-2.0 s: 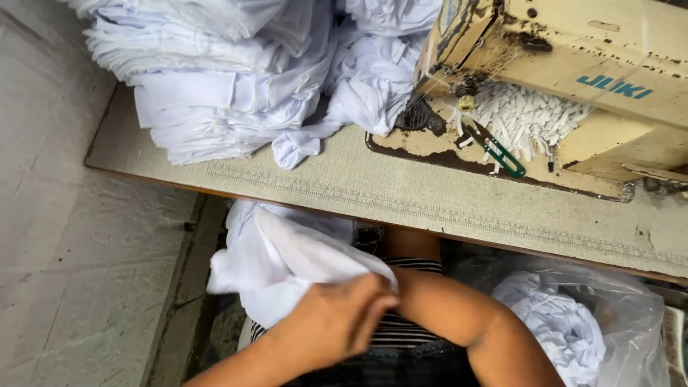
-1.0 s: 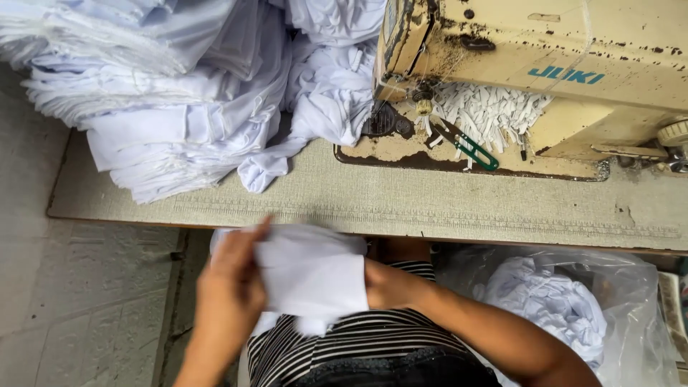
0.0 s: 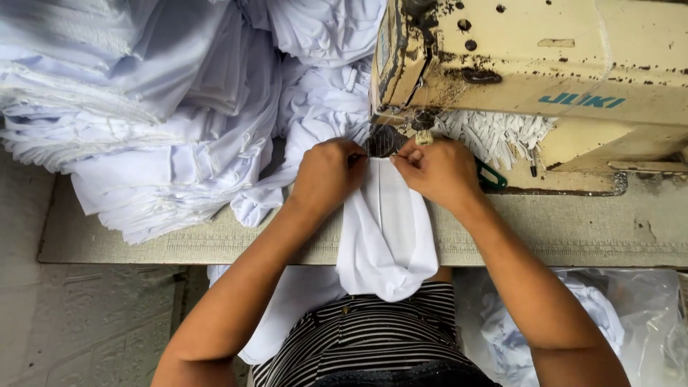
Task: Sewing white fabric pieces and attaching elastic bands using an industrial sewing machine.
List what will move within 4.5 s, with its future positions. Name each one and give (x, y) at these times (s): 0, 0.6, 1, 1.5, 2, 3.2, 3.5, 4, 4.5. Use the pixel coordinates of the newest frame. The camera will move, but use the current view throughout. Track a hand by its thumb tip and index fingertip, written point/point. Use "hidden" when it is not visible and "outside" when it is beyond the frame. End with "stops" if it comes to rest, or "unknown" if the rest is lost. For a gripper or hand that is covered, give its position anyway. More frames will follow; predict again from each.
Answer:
white fabric piece: (387, 228) (385, 218) (383, 215) (383, 215) (383, 215) (380, 222) (382, 219) (380, 213) (376, 216)
white elastic strip: hidden hidden (408, 212) (388, 210) (367, 234) (378, 189) (378, 196) (375, 191) (370, 171)
left hand: (361, 159)/(365, 155) (351, 121)/(361, 116) (414, 278)/(413, 195) (277, 240)/(291, 249) (273, 205)/(283, 211) (369, 151)/(370, 149) (367, 161)/(369, 161) (368, 156)/(375, 152) (353, 149)/(364, 148)
right hand: (397, 159)/(403, 162) (444, 167)/(440, 145) (415, 242)/(414, 246) (505, 189)/(512, 183) (471, 197)/(461, 192) (382, 153)/(382, 153) (386, 166)/(387, 162) (395, 165)/(386, 166) (398, 154)/(384, 152)

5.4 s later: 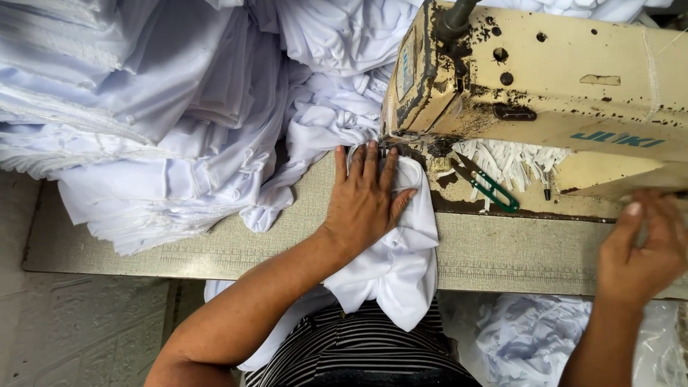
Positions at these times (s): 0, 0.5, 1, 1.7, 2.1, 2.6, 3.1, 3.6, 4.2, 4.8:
white fabric piece: (392, 245) (378, 242) (348, 232) (347, 233) (353, 206) (308, 217) (326, 228) (319, 196) (330, 183) (325, 183)
green-handled thread snips: (487, 184) (488, 182) (465, 162) (468, 163) (490, 179) stops
left hand: (414, 194)/(396, 148) (399, 185)/(403, 155) (380, 171)/(383, 164) (368, 208)/(385, 169) (389, 265)/(390, 238) (373, 198)/(372, 182) (363, 306)/(393, 281) (366, 231)/(384, 210) (363, 177)/(374, 168) (381, 267)/(376, 245)
right hand: (640, 207)/(638, 192) (488, 191)/(492, 172) (465, 164)/(471, 146) (457, 175)/(473, 147) (399, 209)/(406, 188) (356, 285)/(369, 277) (399, 272)/(404, 219) (379, 286)/(371, 272) (387, 208)/(377, 205) (365, 264)/(361, 249)

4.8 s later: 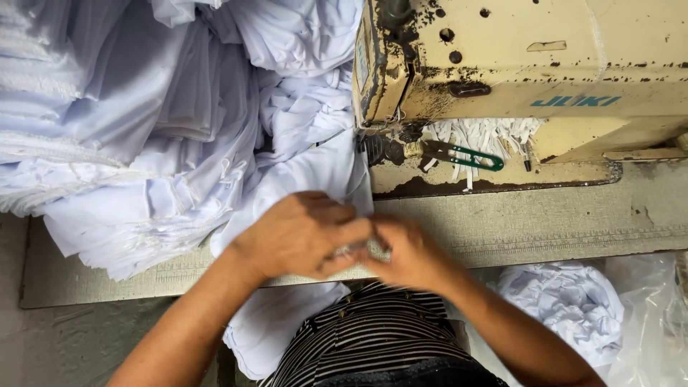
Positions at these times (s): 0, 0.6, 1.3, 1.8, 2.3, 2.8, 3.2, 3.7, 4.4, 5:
white fabric piece: (306, 183) (310, 212) (300, 192) (311, 180) (296, 181) (310, 211) (305, 212) (294, 197) (302, 214) (297, 203)
left hand: (365, 255)/(359, 236) (377, 298)/(381, 274) (356, 220)/(367, 207) (335, 172)/(342, 171) (374, 252)/(365, 236) (378, 294)/(383, 266) (385, 291)/(362, 282) (353, 208)/(368, 195) (369, 308)/(342, 315) (355, 217)/(365, 204)
right hand: (355, 256)/(349, 242) (385, 263)/(391, 209) (376, 266)/(362, 260) (369, 183)/(356, 181) (348, 279)/(350, 270) (391, 265)/(386, 226) (384, 282)/(376, 270) (373, 252)/(362, 248) (384, 261)/(365, 254) (375, 267)/(363, 260)

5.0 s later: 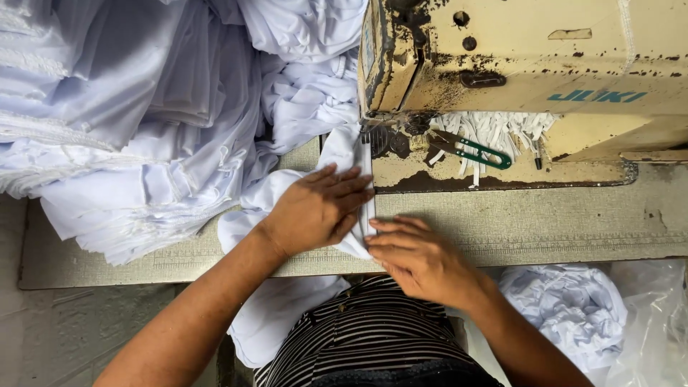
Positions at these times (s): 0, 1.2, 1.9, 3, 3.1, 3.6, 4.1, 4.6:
white fabric piece: (301, 193) (300, 178) (285, 184) stops
white fabric piece: hidden hidden (255, 315) (277, 313) (269, 331) (271, 361) (278, 347) (311, 353)
left hand: (360, 210)/(371, 197) (356, 189)/(366, 181) (313, 286)/(318, 293) (206, 299)/(220, 305) (215, 316)/(223, 324) outside (256, 386)/(281, 323) (226, 362)/(240, 295)
right hand: (378, 263)/(366, 254) (374, 231)/(359, 225) (362, 353)/(352, 347) (342, 282)/(349, 274) (332, 324)/(324, 308) (325, 348)/(302, 332) (344, 368)/(323, 362) (389, 362)/(379, 357)

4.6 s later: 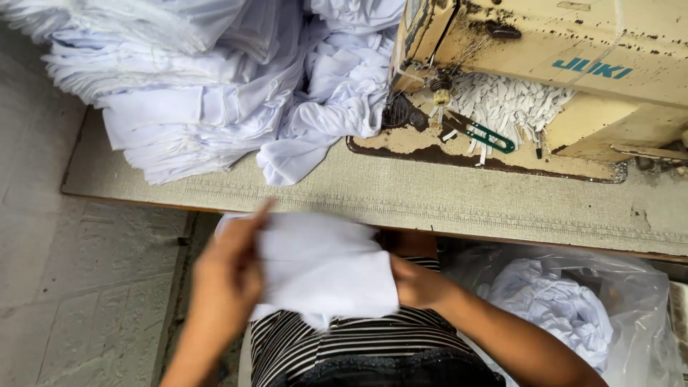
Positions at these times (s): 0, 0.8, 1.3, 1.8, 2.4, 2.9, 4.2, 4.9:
white fabric piece: (323, 269) (394, 202) (390, 184) (391, 183) (390, 170) (390, 170) (390, 170) (383, 189)
white elastic strip: hidden hidden hidden (458, 107) (420, 165) (366, 158) (372, 193) (389, 150)
left hand: (246, 265)/(269, 205) (387, 147)/(380, 156) (377, 101)/(375, 96) (371, 126)/(376, 110) (402, 175)/(412, 154) (275, 149)/(277, 147) (373, 182)/(379, 162) (384, 129)/(386, 133)
right hand: (389, 293)/(380, 291) (420, 142)/(418, 156) (426, 85)/(436, 103) (460, 108)/(460, 109) (408, 182)/(396, 180) (453, 171)/(448, 165) (382, 185)/(378, 179) (401, 139)/(397, 136)

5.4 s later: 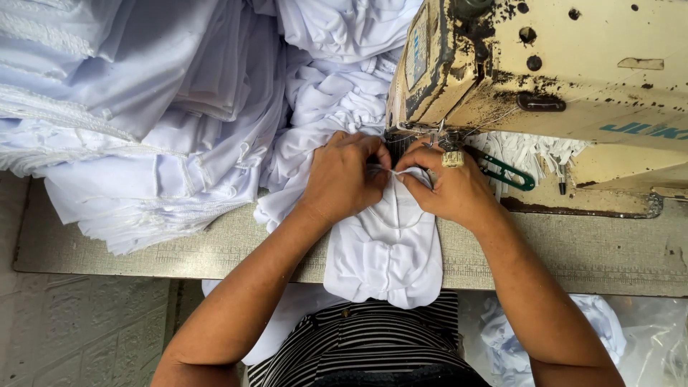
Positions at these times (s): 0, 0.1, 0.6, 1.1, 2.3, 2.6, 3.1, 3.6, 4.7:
white fabric piece: (296, 161) (296, 161) (296, 161) (296, 161) (296, 161) (296, 161) (296, 161) (296, 161) (342, 119)
white fabric piece: (384, 239) (383, 239) (382, 236) (382, 239) (390, 247) (392, 246) (358, 238) (344, 240) (355, 265)
white elastic strip: (391, 204) (391, 203) (388, 185) (386, 183) hidden hidden hidden hidden hidden
green-handled thread snips: (501, 171) (501, 171) (501, 171) (501, 171) (501, 171) (501, 171) (487, 168) (442, 163) (520, 201)
left hand: (383, 176)/(381, 167) (383, 175)/(389, 170) (369, 151)/(379, 155) (375, 149)/(377, 154) (415, 184)/(404, 135) (419, 189)/(402, 142) (389, 176)/(391, 159) (385, 173)/(390, 162) (332, 172)/(313, 137)
right hand: (404, 173)/(398, 166) (414, 182)/(402, 184) (418, 168)/(401, 164) (414, 166)/(399, 163) (608, 175)/(621, 179) (664, 213)/(658, 196) (483, 173)/(485, 158) (439, 170)/(462, 161) (451, 270)/(467, 229)

